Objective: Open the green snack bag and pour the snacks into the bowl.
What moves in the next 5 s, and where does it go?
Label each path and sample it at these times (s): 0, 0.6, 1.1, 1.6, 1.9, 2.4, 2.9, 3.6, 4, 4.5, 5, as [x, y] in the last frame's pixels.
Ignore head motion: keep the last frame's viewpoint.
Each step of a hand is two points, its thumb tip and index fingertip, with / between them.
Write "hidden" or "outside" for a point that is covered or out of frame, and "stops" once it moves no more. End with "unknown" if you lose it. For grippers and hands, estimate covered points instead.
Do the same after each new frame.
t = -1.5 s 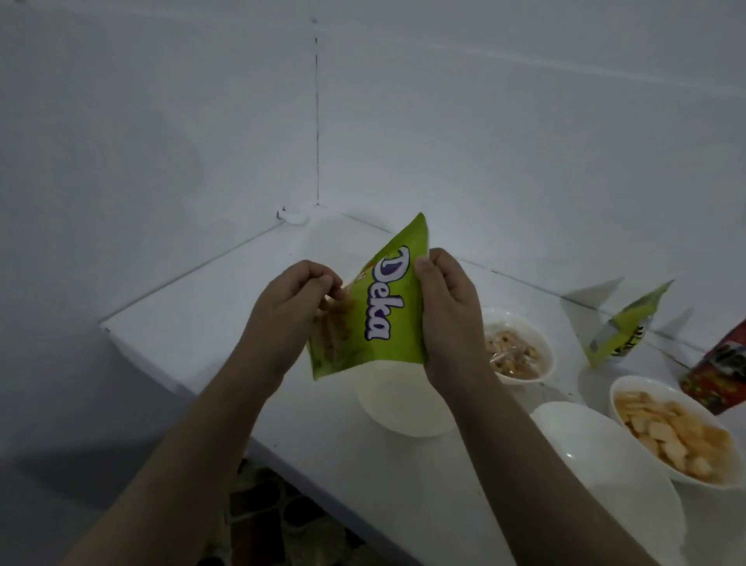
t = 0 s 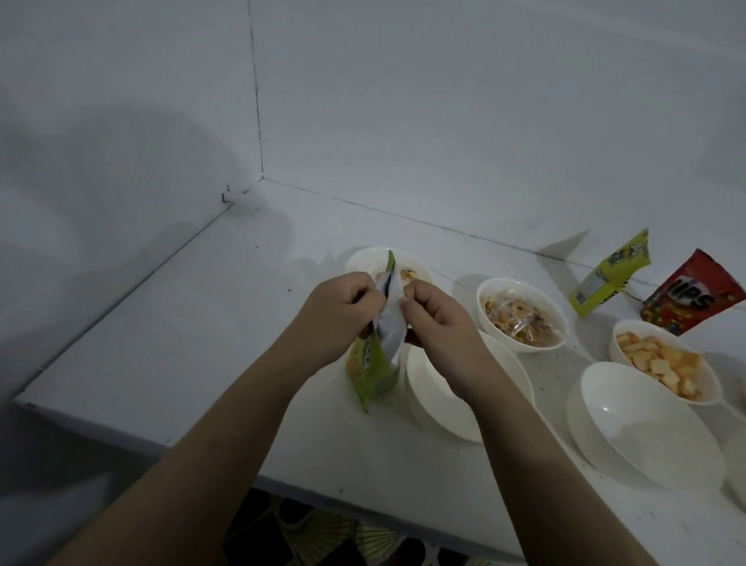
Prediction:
green Deka snack bag: [375, 348] [367, 293] [365, 279] [355, 286] [393, 276] [436, 278] [452, 309] [468, 317] [475, 315] [492, 324] [525, 308]
left hand: [373, 297]/[363, 315] [319, 244]/[317, 268] [319, 284]/[328, 302] [322, 294]/[345, 287] [339, 269]/[364, 266] [355, 248]/[362, 258] [379, 255]/[378, 282] [413, 244]/[408, 284] [420, 236]/[418, 276] [468, 259]/[442, 278] [500, 271]/[483, 259]
right hand: [399, 300]/[403, 321] [404, 262]/[417, 290] [396, 256]/[406, 284] [404, 291]/[418, 326] [452, 288]/[463, 324] [516, 275]/[494, 293] [523, 307]/[519, 302] [515, 340]/[511, 342] [516, 347]/[514, 348] [511, 315]/[488, 309] [567, 318]/[570, 285]

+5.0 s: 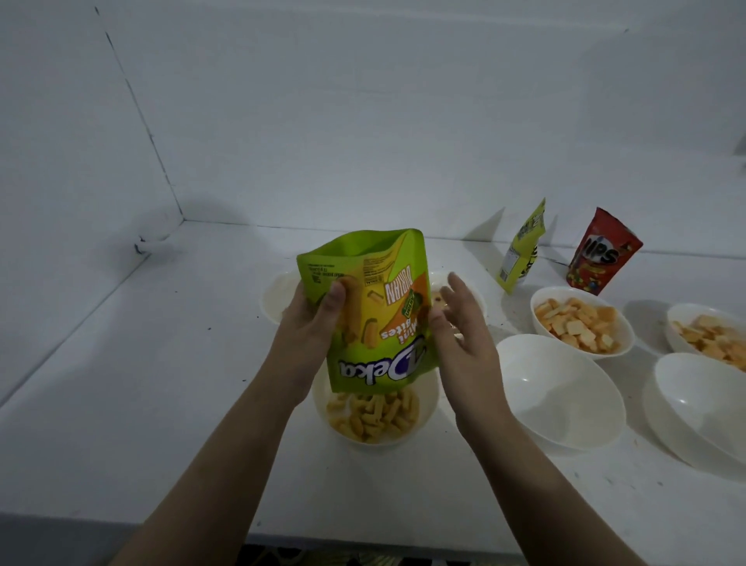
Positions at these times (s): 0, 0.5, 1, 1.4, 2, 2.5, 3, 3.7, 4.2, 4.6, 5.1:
green Deka snack bag: [369, 310] [366, 313] [366, 305] [371, 319] [396, 268] [366, 301] [254, 315] outside outside outside outside
left hand: [343, 279]/[349, 267] [343, 270]/[348, 268] [340, 272]/[351, 273] [335, 256]/[335, 263] [344, 277]/[348, 259] [319, 273]/[329, 261] [197, 339]/[195, 310] outside outside outside outside
right hand: [432, 308]/[436, 275] [423, 302]/[399, 298] [409, 268]/[409, 243] [400, 285]/[402, 277] [398, 297]/[399, 287] [383, 307]/[385, 300] [313, 336]/[306, 316] outside outside outside outside

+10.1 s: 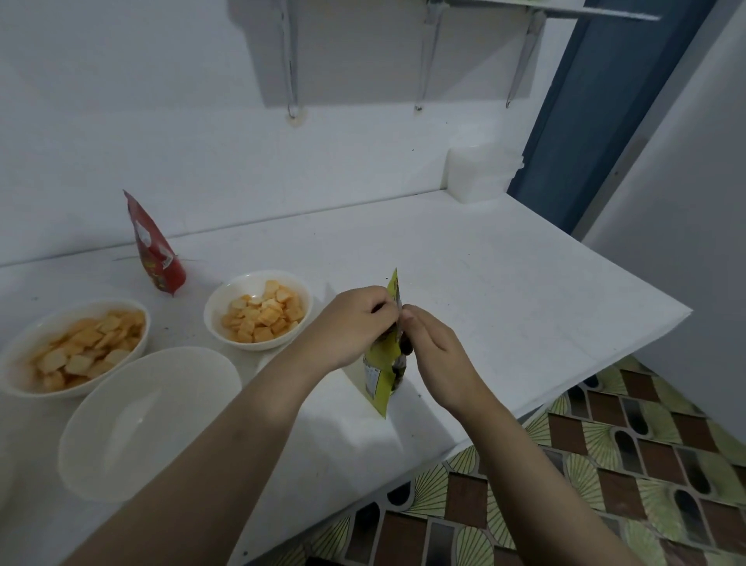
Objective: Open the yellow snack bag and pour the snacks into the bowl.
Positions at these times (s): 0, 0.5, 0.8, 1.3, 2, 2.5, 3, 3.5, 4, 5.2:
yellow-green 360 snack bag: [385, 354] [387, 351] [386, 344] [388, 340] [401, 333] [410, 287] [336, 285] outside outside outside
left hand: [396, 304]/[389, 326] [388, 302]/[386, 322] [384, 300]/[387, 320] [392, 308]/[381, 327] [396, 307]/[384, 327] [364, 292]/[369, 310] [306, 288]/[330, 284] outside/[48, 274] outside outside
right hand: [403, 312]/[405, 342] [396, 323]/[412, 343] [394, 320]/[409, 333] [398, 321]/[402, 336] [405, 301]/[415, 319] [439, 263]/[452, 286] [365, 252]/[383, 283] [68, 240]/[97, 272] outside outside

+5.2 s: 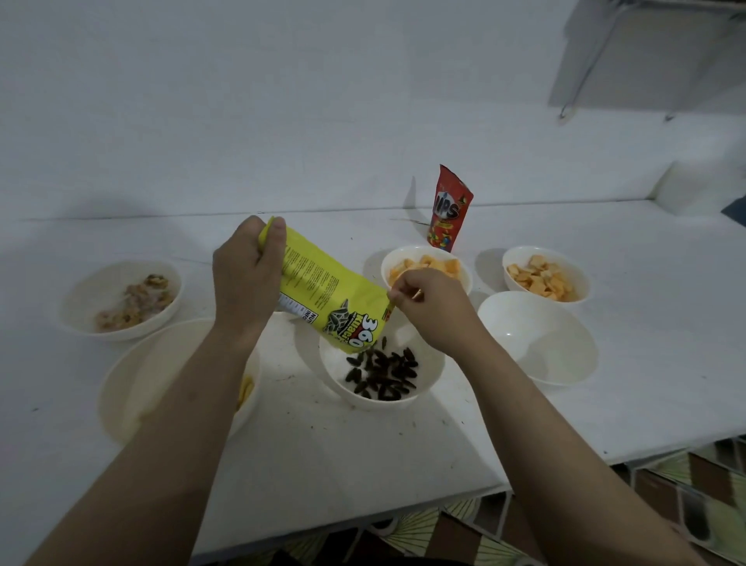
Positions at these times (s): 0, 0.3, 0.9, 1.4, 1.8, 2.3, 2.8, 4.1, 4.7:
yellow-green 360 snack bag: [329, 292] [329, 289] [329, 285] [336, 285] [350, 289] [379, 284] [385, 281] [401, 279] [383, 259]
left hand: [277, 219]/[262, 257] [269, 212]/[263, 255] [269, 205]/[266, 251] [281, 202]/[275, 246] [304, 212]/[306, 252] [365, 251]/[365, 249] [370, 238]/[371, 235] [378, 308]/[380, 283] [343, 208]/[351, 203]
right hand: [392, 289]/[394, 299] [393, 288]/[394, 299] [394, 289]/[393, 299] [400, 295]/[399, 305] [369, 273]/[360, 278] [432, 268]/[437, 247] [441, 246]/[408, 246] [438, 234]/[431, 229] [405, 280]/[400, 273]

